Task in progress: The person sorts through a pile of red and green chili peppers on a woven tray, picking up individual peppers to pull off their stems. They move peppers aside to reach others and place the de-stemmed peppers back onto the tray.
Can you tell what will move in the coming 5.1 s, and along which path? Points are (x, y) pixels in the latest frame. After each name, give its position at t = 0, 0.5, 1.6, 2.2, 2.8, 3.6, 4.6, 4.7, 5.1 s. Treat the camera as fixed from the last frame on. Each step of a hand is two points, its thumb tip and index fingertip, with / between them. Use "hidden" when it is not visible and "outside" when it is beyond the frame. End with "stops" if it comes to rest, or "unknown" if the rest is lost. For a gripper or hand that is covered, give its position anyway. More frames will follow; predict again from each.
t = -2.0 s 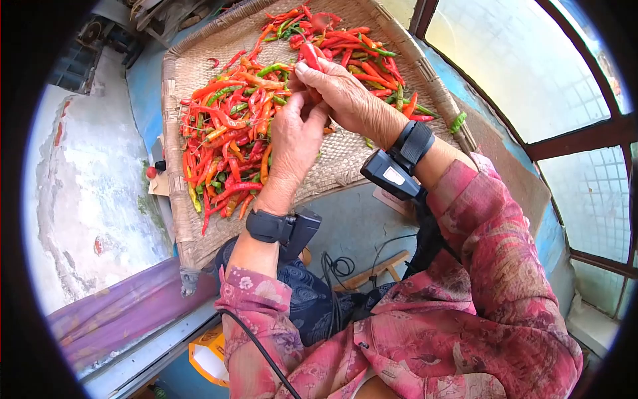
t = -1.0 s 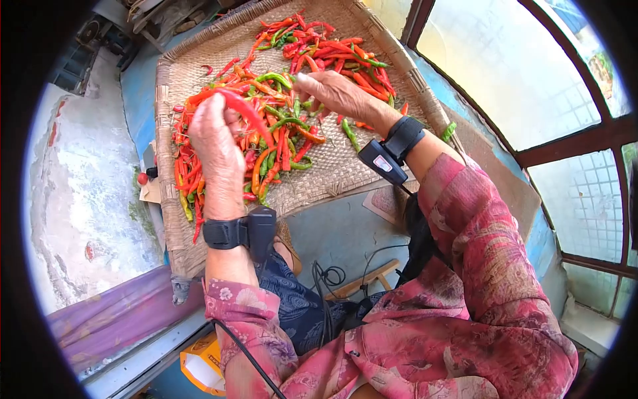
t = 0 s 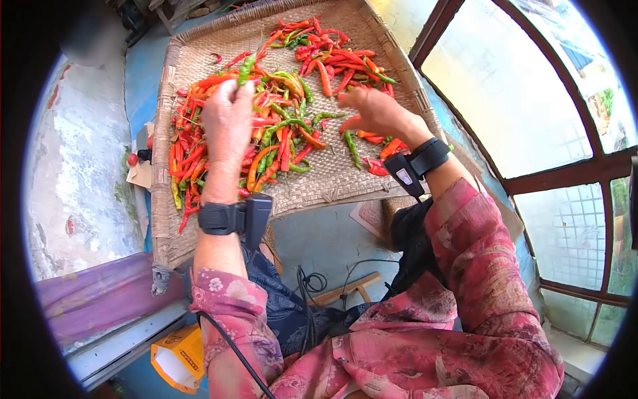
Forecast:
orange-red chili pepper: hidden hidden (342, 92) (349, 100) (384, 84) (332, 118) hidden hidden hidden
handful of red chili peppers: hidden hidden hidden hidden hidden hidden (380, 137) (382, 127) (397, 108)
left hand: (250, 85)/(244, 88) (263, 89)/(260, 81) (328, 105)/(335, 110) (331, 107)/(324, 107) (249, 77)/(230, 60) (332, 102)/(330, 98) (281, 100)/(275, 91) (287, 103)/(282, 96) (343, 130)/(340, 125)
right hand: (350, 122)/(342, 102) (369, 107)/(367, 105) (316, 101)/(326, 105) (323, 91)/(319, 99) (365, 59)/(362, 71) (331, 78)/(314, 80) (390, 142)/(379, 129) (389, 131)/(382, 119) (382, 102)/(382, 97)

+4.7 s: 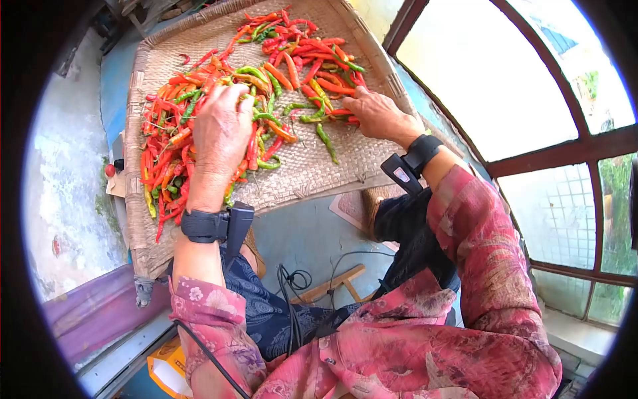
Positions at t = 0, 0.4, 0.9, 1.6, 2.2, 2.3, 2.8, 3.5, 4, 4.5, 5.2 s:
handful of red chili peppers: (354, 116) (366, 94) (326, 86) (345, 66) (330, 75) (319, 81) (320, 91) (300, 119) (291, 110) (290, 91) hidden
left hand: (249, 98)/(244, 91) (310, 121)/(308, 116) (312, 108)/(311, 109) (259, 84)/(245, 80) (194, 85)/(206, 85) (252, 85)/(258, 87) (239, 83)/(234, 84) (237, 71)/(247, 76) (251, 84)/(248, 85) (300, 117)/(294, 119) (242, 80)/(248, 89)
right hand: (362, 119)/(354, 107) (350, 89)/(350, 83) (300, 91)/(302, 88) (323, 52)/(321, 56) (318, 53)/(311, 66) (305, 59)/(297, 73) (307, 67)/(305, 72) (261, 117)/(270, 125) (277, 69)/(268, 97) (287, 64)/(278, 79) (297, 77)/(295, 63)

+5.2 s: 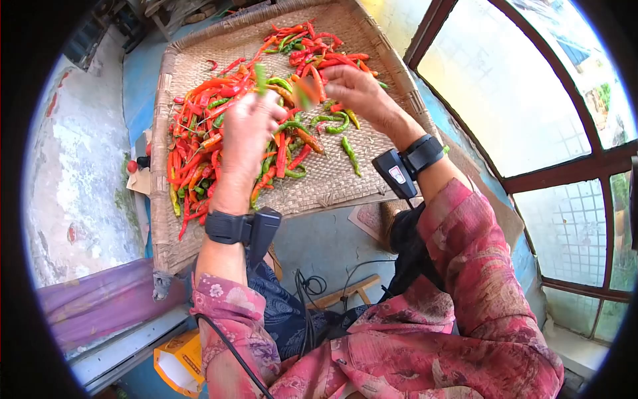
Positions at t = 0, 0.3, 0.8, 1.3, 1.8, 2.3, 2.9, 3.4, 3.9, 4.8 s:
long yellow-green chili pepper: hidden hidden hidden (352, 76) (265, 94) (227, 91) stops
short green chili pepper: hidden hidden hidden (374, 59) (352, 66) (328, 80) (304, 91) (243, 99) (184, 113) (184, 113)
curled green chili pepper: hidden hidden hidden (371, 90) (345, 100) (332, 111) (325, 117) (346, 98) (314, 100) (212, 98)
left hand: (275, 94)/(279, 102) (192, 91)/(211, 89) (273, 90)/(283, 93) (309, 110)/(313, 113) (260, 84)/(269, 90) (316, 116)/(316, 124) (284, 93)/(283, 89) (218, 80)/(197, 71) (304, 103)/(298, 103) (332, 131)/(329, 137)
right hand: (325, 92)/(323, 78) (337, 139)/(327, 104) (339, 131)/(340, 119) (366, 78)/(366, 72) (343, 92)/(341, 82) (331, 104)/(317, 89) (315, 90)/(316, 106) (355, 73)/(341, 81) (327, 79)/(311, 83) (317, 116)/(324, 123)

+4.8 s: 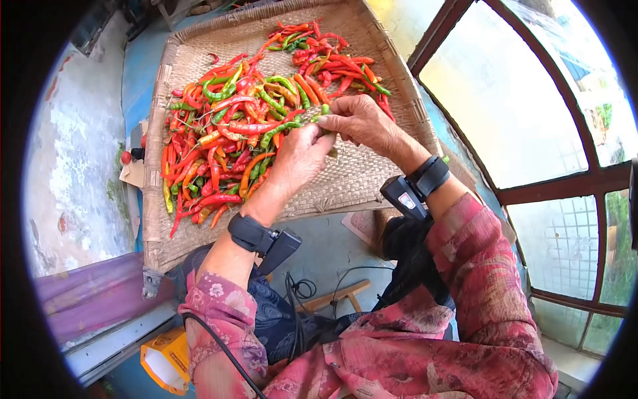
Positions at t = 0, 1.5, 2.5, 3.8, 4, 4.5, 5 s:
bunch of red and yellowish chili peppers: hidden (368, 69) (401, 76) (374, 96) (386, 94) (373, 88) (386, 78)
wrinkled orange chili pepper: hidden hidden (373, 76) (334, 78) (283, 59) hidden hidden
long pointed red chili pepper: hidden (326, 42) (398, 27) (355, 49) (385, 50) (351, 45) (375, 45)
left hand: (334, 135)/(329, 141) (305, 112)/(299, 108) (223, 72)/(232, 73) (334, 100)/(336, 102) (284, 77)/(292, 82) (328, 104)/(323, 97) (286, 85)/(292, 86)
right hand: (320, 119)/(326, 127) (355, 80)/(357, 67) (380, 79)/(381, 66) (349, 81)/(342, 85) (371, 69)/(363, 77) (343, 79)/(342, 88) (362, 67)/(363, 78)

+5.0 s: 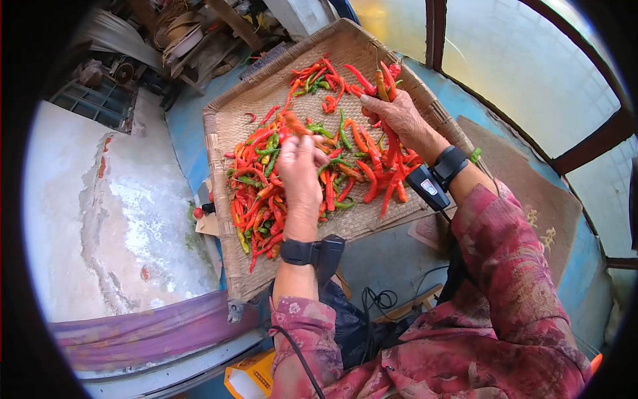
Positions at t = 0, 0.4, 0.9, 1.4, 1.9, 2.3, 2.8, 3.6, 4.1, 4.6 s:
bunch of red and yellowish chili peppers: (387, 100) (365, 114) (357, 126) (363, 114) (369, 117) (355, 127) (368, 117) (350, 156) (373, 122) (376, 115)
long pointed red chili pepper: (360, 79) (320, 103) (294, 135) (268, 137) (231, 156) (250, 169) stops
left hand: (307, 137)/(313, 135) (289, 136)/(297, 129) (294, 133)/(295, 136) (261, 139)/(261, 138) (223, 156)/(232, 153) (321, 136)/(320, 130) (265, 148)/(259, 139) (329, 136)/(336, 130) (255, 148)/(246, 144) (335, 145)/(333, 144)
right hand: (363, 99)/(368, 107) (340, 127)/(334, 119) (337, 146)/(341, 142) (340, 132)/(342, 130) (351, 137)/(352, 132) (340, 152)/(338, 145) (347, 131)/(350, 131) (345, 180)/(346, 173) (346, 123)/(353, 128) (348, 114)/(354, 121)

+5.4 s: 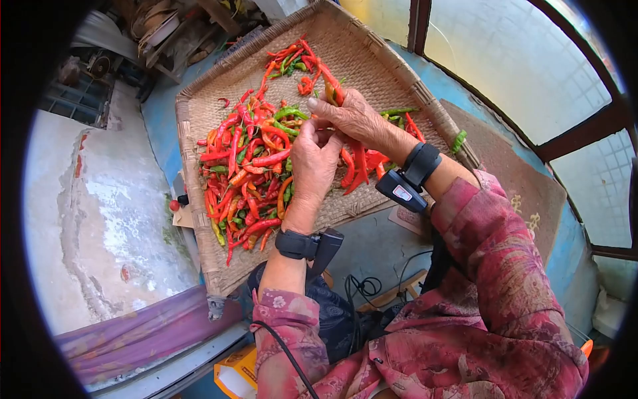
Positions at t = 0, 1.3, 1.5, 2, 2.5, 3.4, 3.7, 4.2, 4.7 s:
bunch of red and yellowish chili peppers: (341, 104) (354, 100) (353, 106) (344, 122) (348, 110) (346, 107) (364, 98) (343, 100) (342, 109)
left hand: (342, 128)/(331, 122) (261, 132)/(256, 127) (232, 130)/(220, 131) (228, 124)/(233, 121) (333, 136)/(331, 129) (343, 137)/(328, 126) (337, 134)/(333, 135) (296, 124)/(288, 117) (338, 131)/(337, 137)
right hand: (311, 99)/(319, 114) (336, 76)/(332, 81) (323, 94)/(327, 95) (313, 111)/(317, 112) (329, 83)/(329, 89) (330, 77)/(328, 87) (362, 59)/(356, 68) (336, 71)/(324, 86) (350, 66)/(341, 76)

